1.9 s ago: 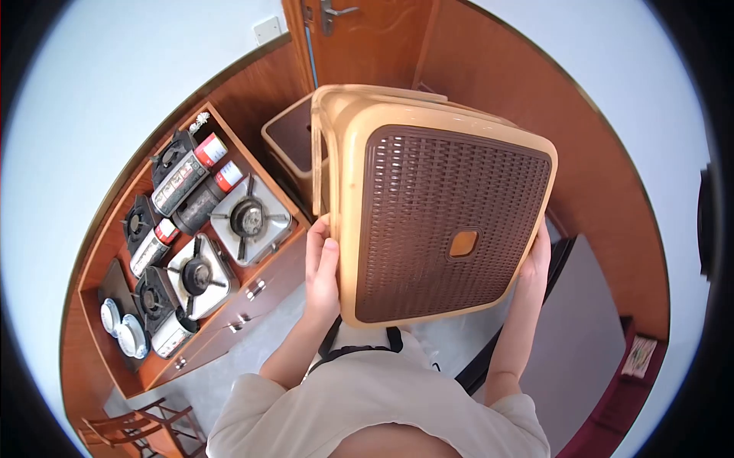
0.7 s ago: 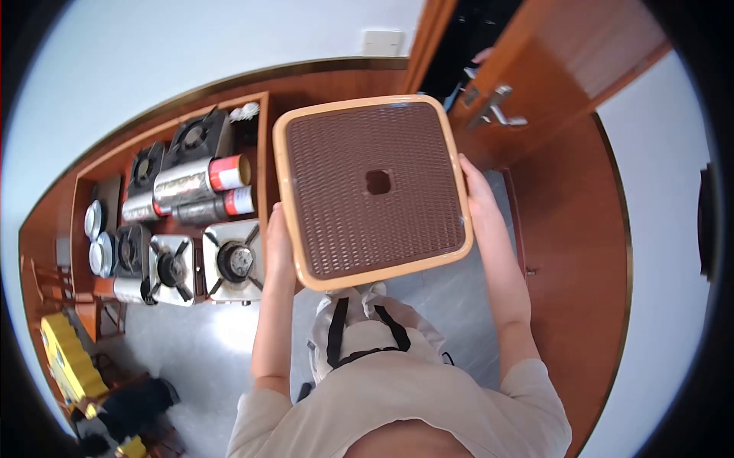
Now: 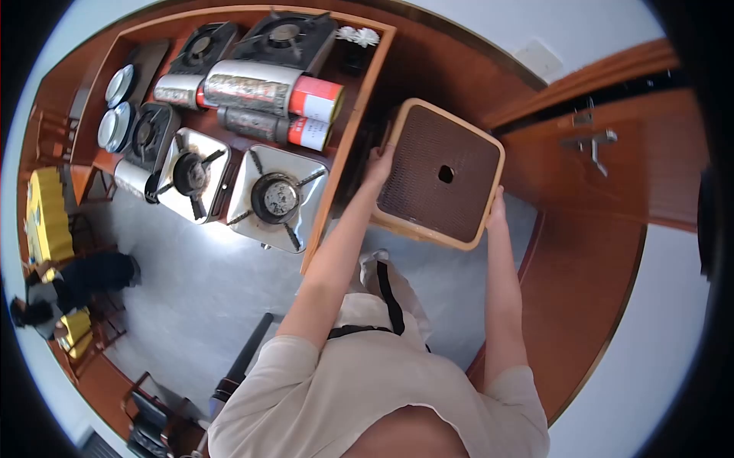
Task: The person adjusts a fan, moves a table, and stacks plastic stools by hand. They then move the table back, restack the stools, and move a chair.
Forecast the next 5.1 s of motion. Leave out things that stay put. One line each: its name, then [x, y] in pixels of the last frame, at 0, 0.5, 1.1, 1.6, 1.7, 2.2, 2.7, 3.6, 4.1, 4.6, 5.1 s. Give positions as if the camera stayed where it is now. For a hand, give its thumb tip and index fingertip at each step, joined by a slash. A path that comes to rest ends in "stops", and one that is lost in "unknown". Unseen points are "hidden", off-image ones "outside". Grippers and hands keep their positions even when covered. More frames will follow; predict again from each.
stack of tan and brown plastic stools: [439, 173] [437, 176] [412, 203] stops
left hand: [389, 144]/[383, 152] [422, 171]/[411, 160] unknown
right hand: [501, 187]/[484, 186] [483, 251]/[473, 249] [429, 454]/[428, 446] outside outside outside outside outside outside outside outside

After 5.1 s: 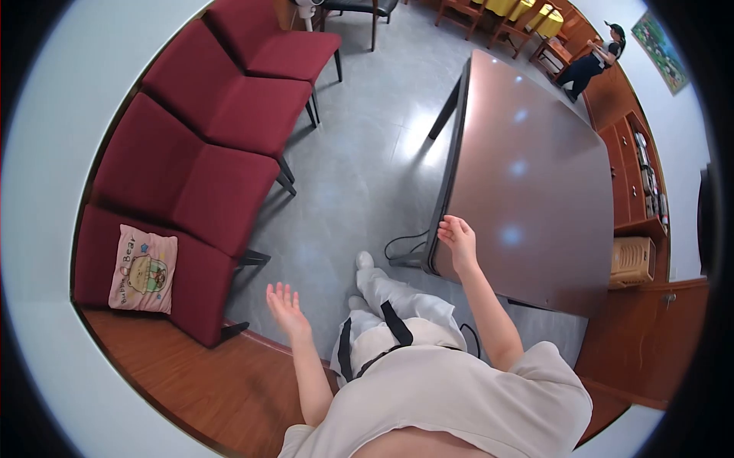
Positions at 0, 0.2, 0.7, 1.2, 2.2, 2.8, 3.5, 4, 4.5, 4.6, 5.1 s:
black table drawer: [448, 166] [448, 166] [448, 166] [448, 166] [448, 166] [448, 166] [448, 166] [448, 166] [448, 166] [448, 166] [458, 146]
left hand: [270, 296]/[271, 285] [255, 266]/[257, 258] [307, 160]/[308, 159] [402, 184]/[402, 185] [455, 304]/[452, 303] [485, 301]/[479, 304] [490, 296]/[487, 292] [335, 337]/[341, 330] [286, 266]/[295, 265] [269, 253]/[278, 254] [271, 158]/[278, 166]
right hand: [454, 218]/[445, 218] [440, 191]/[433, 192] [462, 185]/[454, 186] [510, 323]/[506, 320] [527, 305]/[523, 304] [523, 318]/[520, 314] [546, 316]/[535, 311] [467, 317]/[461, 317] [437, 182]/[435, 179] [437, 162]/[440, 160] [440, 144]/[458, 145]

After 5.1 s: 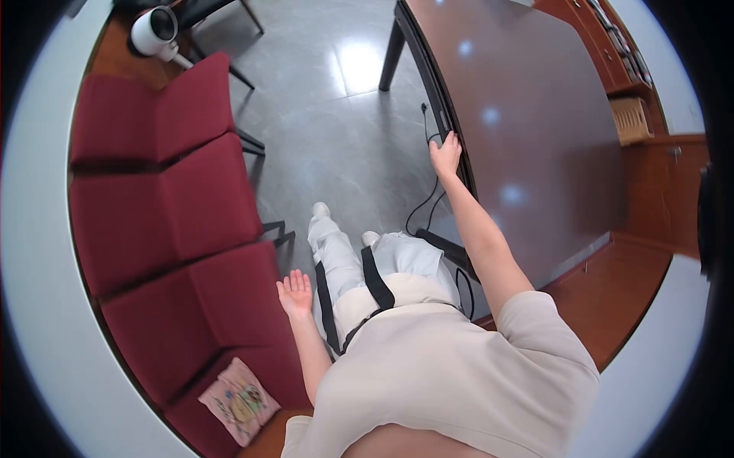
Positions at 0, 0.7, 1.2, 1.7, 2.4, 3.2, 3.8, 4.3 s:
black table drawer: [442, 114] [437, 129] [432, 129] [434, 114] hidden hidden hidden hidden
left hand: [275, 283]/[285, 276] [287, 102]/[299, 109] [402, 63]/[404, 81] [423, 56]/[425, 76] outside outside outside/[494, 9] [502, 8]/[502, 18]
right hand: [435, 143]/[454, 132] [440, 187]/[441, 189] [455, 183]/[441, 176] [467, 171]/[451, 163] outside outside/[468, 2] outside/[475, 7] outside/[476, 7]

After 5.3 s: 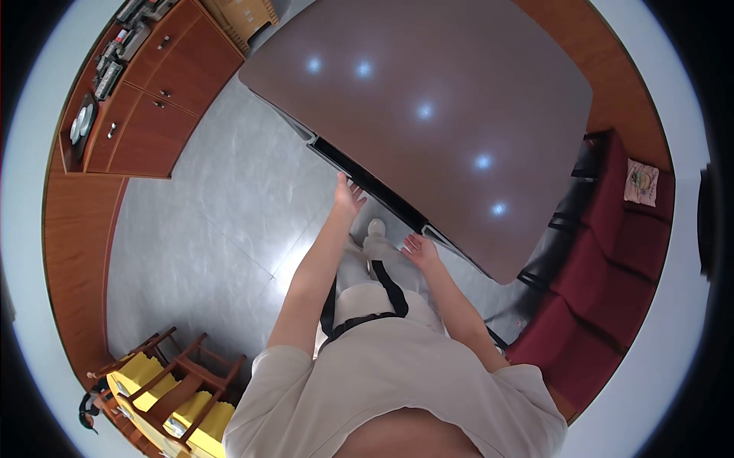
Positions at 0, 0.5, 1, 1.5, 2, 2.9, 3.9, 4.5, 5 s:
black table drawer: [367, 184] [367, 163] stops
left hand: [339, 172]/[348, 176] [328, 166]/[342, 170] [202, 174]/[214, 174] [222, 84]/[233, 89] [294, 20]/[298, 31] [322, 17]/[326, 20] [325, 1]/[330, 14] [242, 107]/[247, 110] [271, 170]/[277, 172]
right hand: [416, 235]/[412, 233] [411, 222]/[408, 218] [289, 146]/[288, 148] [266, 61]/[263, 63] [322, 41]/[319, 39] [284, 15]/[285, 17] [253, 45]/[257, 49] [190, 179]/[197, 179] [189, 243]/[190, 242]

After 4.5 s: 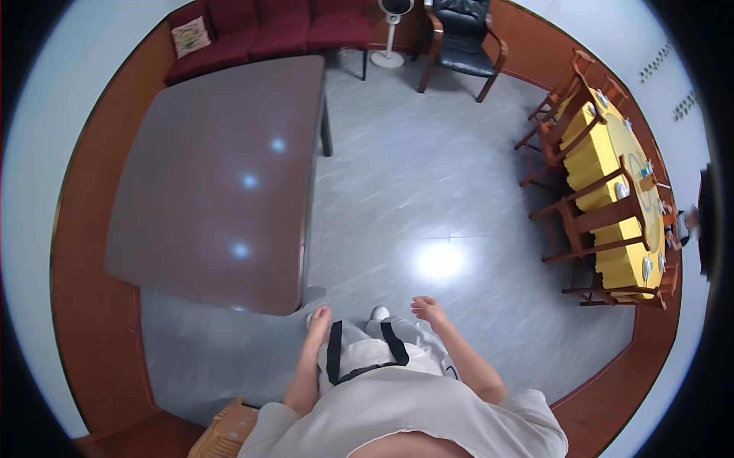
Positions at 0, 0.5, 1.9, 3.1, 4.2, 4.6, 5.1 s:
left hand: [325, 309]/[325, 309] [358, 237]/[357, 239] [368, 52]/[369, 57] outside outside outside/[372, 4] [393, 27]/[389, 32]
right hand: [417, 300]/[414, 300] [469, 268]/[467, 268] [431, 47]/[429, 46] outside/[417, 3] outside/[408, 3] outside/[408, 5] [441, 27]/[439, 29]

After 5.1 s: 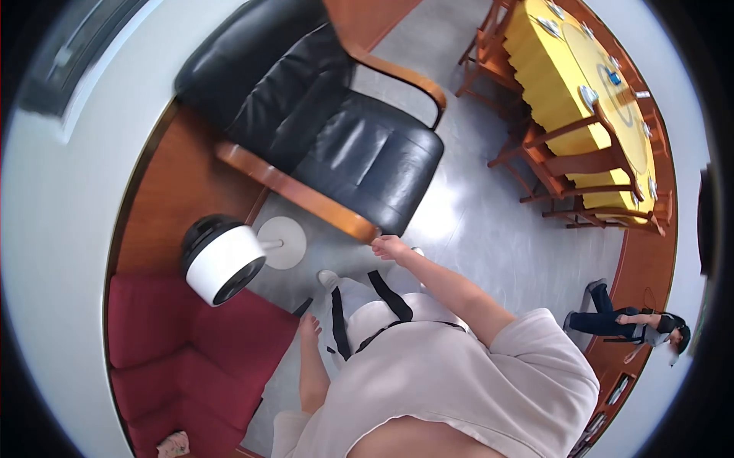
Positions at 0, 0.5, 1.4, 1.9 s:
left hand: [308, 311]/[308, 312] [387, 243]/[376, 244] [352, 225]/[348, 231] [345, 221]/[344, 232]
right hand: [374, 241]/[373, 246] [504, 228]/[499, 229] [459, 191]/[457, 192] [435, 118]/[438, 115]

